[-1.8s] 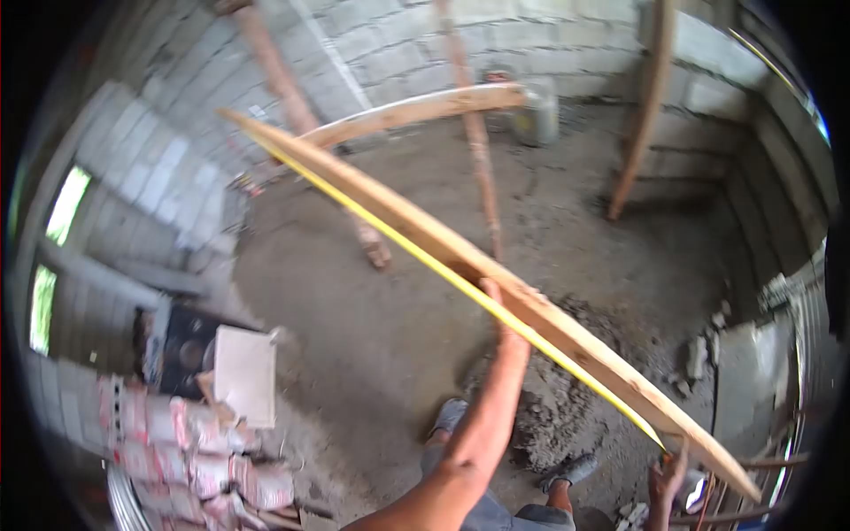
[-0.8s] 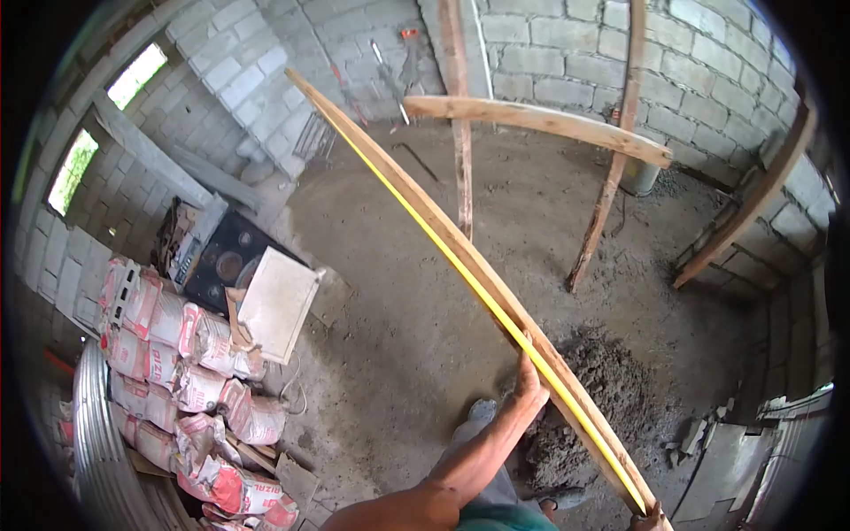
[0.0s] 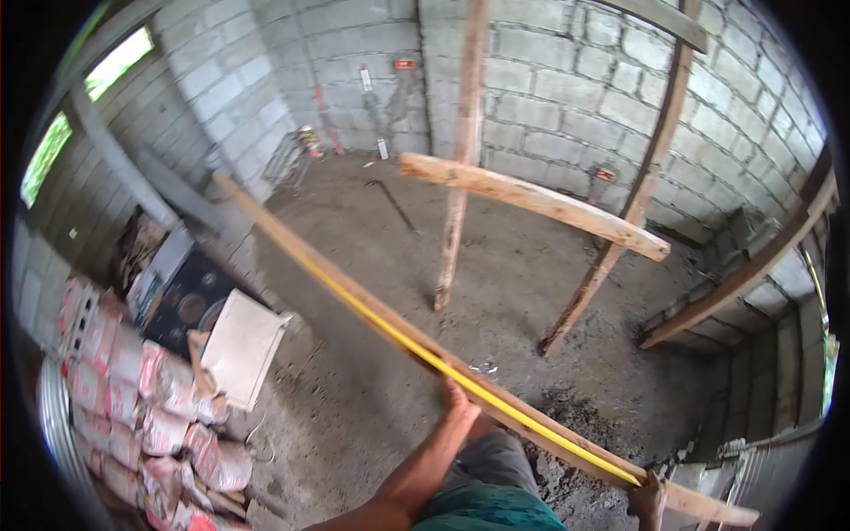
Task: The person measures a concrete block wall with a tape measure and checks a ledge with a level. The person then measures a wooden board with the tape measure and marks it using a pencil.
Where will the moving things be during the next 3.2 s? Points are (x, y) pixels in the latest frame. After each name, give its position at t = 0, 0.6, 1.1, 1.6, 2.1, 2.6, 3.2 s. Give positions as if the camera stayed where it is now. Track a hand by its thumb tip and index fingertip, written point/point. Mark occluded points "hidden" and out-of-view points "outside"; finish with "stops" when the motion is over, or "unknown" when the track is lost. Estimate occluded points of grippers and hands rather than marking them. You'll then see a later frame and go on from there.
long wooden board: (454, 368) (430, 273) (410, 227) (416, 182) (422, 178) (475, 184) (523, 168)
green and orange tape measure with yellow blade: (644, 489) (629, 324) (531, 215) (481, 128) (445, 118) (446, 114) (449, 108)
left hand: (443, 363)/(462, 360) (407, 242)/(423, 252) (352, 187)/(371, 200) (342, 147)/(354, 157) (336, 147)/(346, 157) (345, 160)/(348, 167) (363, 135)/(369, 157)
right hand: (634, 489)/(650, 473) (616, 322)/(625, 309) (524, 215)/(538, 206) (478, 128)/(488, 122) (441, 117)/(453, 114) stops

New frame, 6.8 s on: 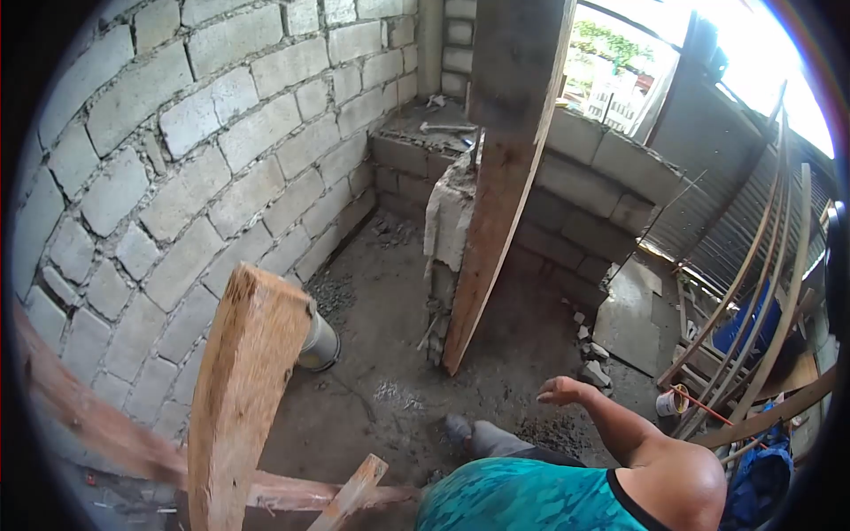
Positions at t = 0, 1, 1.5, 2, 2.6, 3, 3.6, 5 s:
green and orange tape measure with yellow blade: hidden hidden (512, 312) (541, 284) (560, 210) (549, 206) (537, 265) (657, 138)

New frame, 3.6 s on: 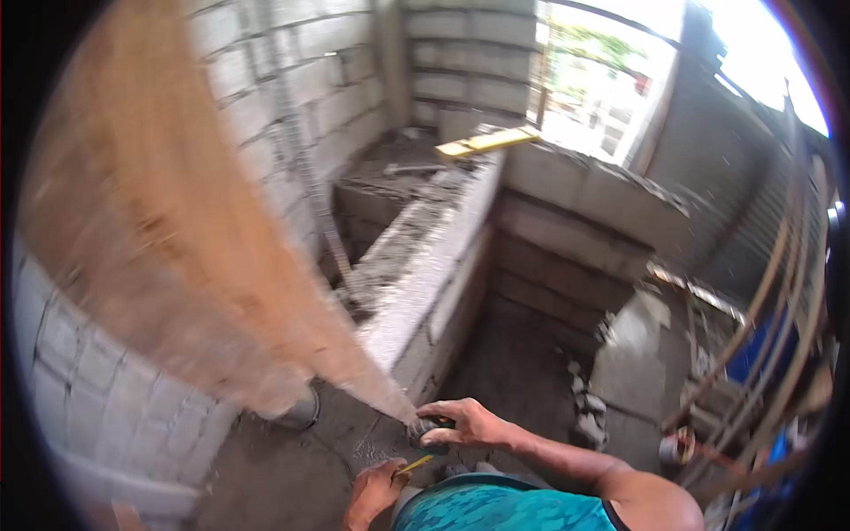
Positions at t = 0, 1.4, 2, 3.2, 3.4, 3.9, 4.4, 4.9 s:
green and orange tape measure with yellow blade: (430, 430) (655, 174) (649, 179) (664, 196) (664, 192) (658, 188) (651, 183) (647, 172)
left hand: (409, 478)/(400, 460) (664, 138)/(671, 137) (522, 262)/(518, 263) (513, 258)/(507, 262) (513, 258)/(507, 262) (522, 255)/(517, 258) (531, 75)/(535, 78) (438, 83)/(433, 83)
right hand: (426, 440)/(421, 412) (656, 180)/(663, 173) (649, 178)/(657, 178) (664, 193)/(673, 197) (662, 190)/(671, 194) (655, 184)/(665, 187) (650, 182)/(660, 182) (646, 166)/(654, 172)

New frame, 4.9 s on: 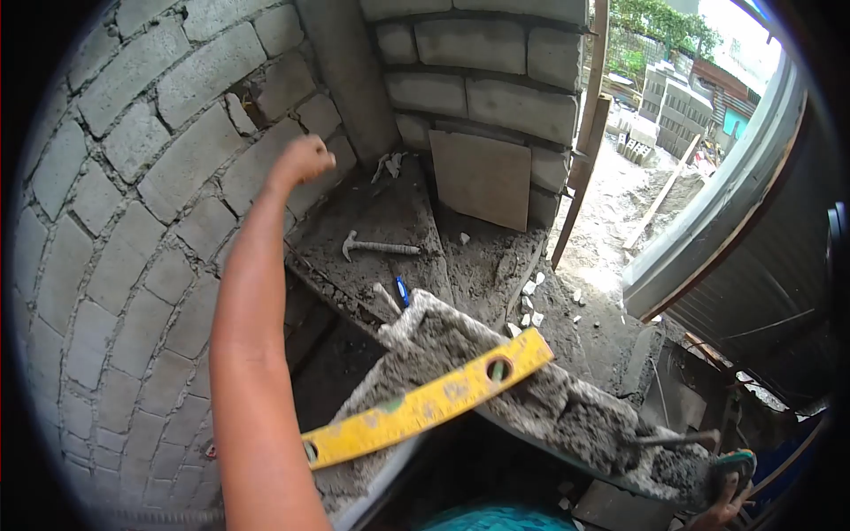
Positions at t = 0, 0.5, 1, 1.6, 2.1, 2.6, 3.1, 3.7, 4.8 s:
green and orange tape measure with yellow blade: (732, 471) (742, 470) (743, 463) (742, 464) (741, 461) (739, 463) (734, 471) (724, 481) outside
yellow pencil: (413, 300) (413, 300) (413, 300) (421, 291) (412, 290) (403, 290) (328, 208) (368, 450) hidden
knife with blue handle: (401, 285) (401, 285) (401, 285) (401, 285) (401, 277) (395, 285) (331, 223) (441, 433) hidden
left hand: (326, 156)/(320, 156) (394, 291)/(393, 279) (418, 315)/(416, 308) (419, 305)/(416, 289) (412, 303)/(406, 283) (400, 292)/(391, 292) (334, 217)/(330, 222) (408, 488)/(446, 445) unknown
right hand: (736, 473)/(743, 466) (733, 486)/(750, 477) (746, 463)/(754, 455) (748, 469)/(748, 462) (747, 464)/(749, 457) (746, 465)/(748, 457) (740, 479)/(744, 467) (723, 493)/(734, 473) outside

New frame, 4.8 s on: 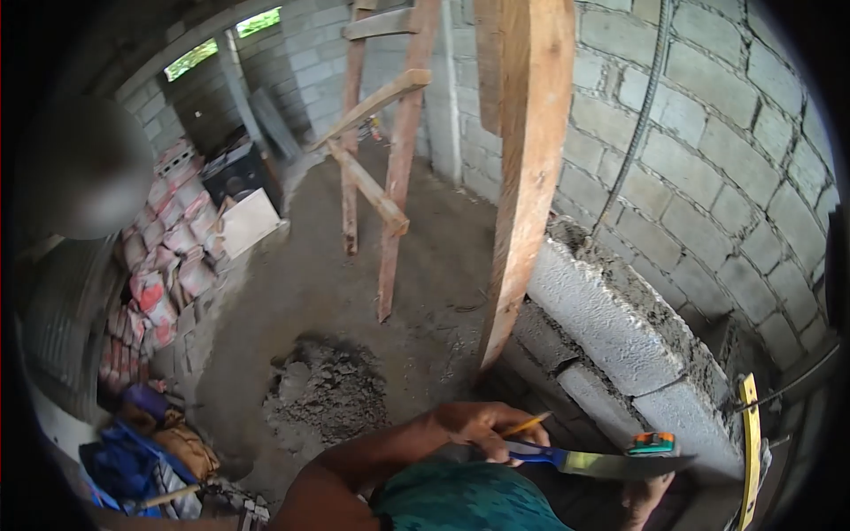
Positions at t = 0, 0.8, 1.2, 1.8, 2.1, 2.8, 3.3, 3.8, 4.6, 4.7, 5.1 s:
green and orange tape measure with yellow blade: (652, 450) (431, 357) (326, 337) (286, 300) (264, 321) (253, 287) (261, 209) (257, 183) (273, 149) (277, 146) (286, 132)
yellow pencil: (525, 425) (328, 345) (285, 336) (265, 361) (260, 332) (240, 293) (253, 213) (251, 186) (241, 148) (235, 145) (273, 135)
knife with blue handle: (584, 462) (337, 331) (286, 331) (267, 299) (253, 311) (291, 229) (278, 191) (261, 176) (277, 145) (279, 142) (285, 132)
left hand: (501, 460)/(541, 445) (321, 356)/(350, 354) (283, 347)/(301, 340) (263, 359)/(285, 354) (265, 329)/(264, 327) (251, 285)/(256, 285) (258, 206)/(263, 211) (255, 186)/(255, 185) (245, 151)/(245, 152) (240, 147)/(241, 148) (274, 134)/(275, 139)
right hand: (654, 468)/(662, 436) (436, 330)/(438, 336) (309, 306)/(317, 312) (271, 272)/(272, 283) (261, 289)/(265, 297) (296, 210)/(297, 219) (273, 193)/(276, 203) (255, 178)/(259, 187) (269, 149)/(274, 152) (274, 145)/(277, 149) (283, 132)/(286, 135)

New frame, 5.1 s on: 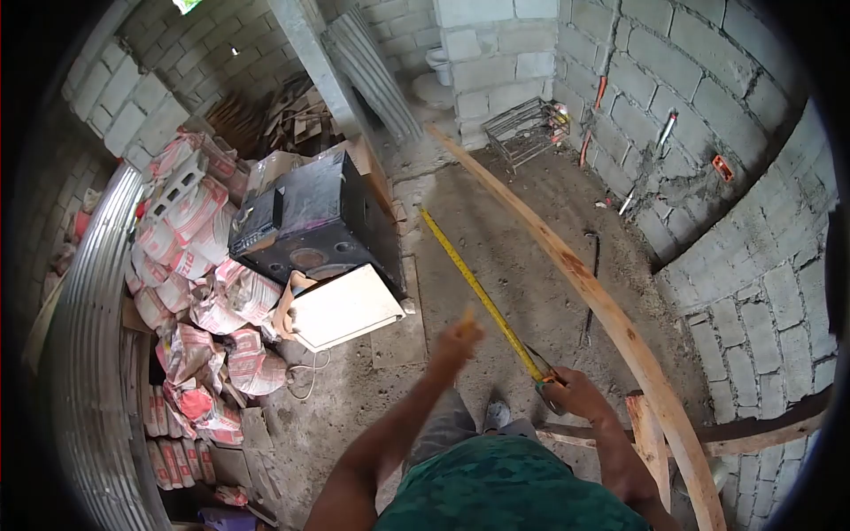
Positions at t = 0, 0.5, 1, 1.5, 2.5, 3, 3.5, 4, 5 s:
green and orange tape measure with yellow blade: (551, 386) (489, 243) (416, 173) (429, 152) (464, 215) (465, 225) (481, 209) (570, 230) (540, 150)
yellow pencil: (466, 317) (458, 222) (395, 185) (362, 221) (308, 158) (307, 160) (410, 168) hidden hidden
knife with blue handle: (537, 364) (505, 258) (418, 208) (381, 234) (298, 204) stops
left hand: (476, 325)/(476, 332) (461, 229)/(463, 236) (399, 184)/(403, 188) (364, 227)/(370, 224) (306, 151)/(312, 147) (303, 150)/(308, 145) (418, 160)/(420, 167) (497, 156)/(496, 162) (475, 138)/(474, 140)
right hand: (544, 391)/(545, 384) (496, 223)/(494, 229) (424, 156)/(418, 161) (434, 136)/(431, 140) (462, 207)/(464, 210) (462, 217)/(466, 219) (476, 201)/(484, 205) (560, 228)/(566, 227) (527, 148)/(538, 156)

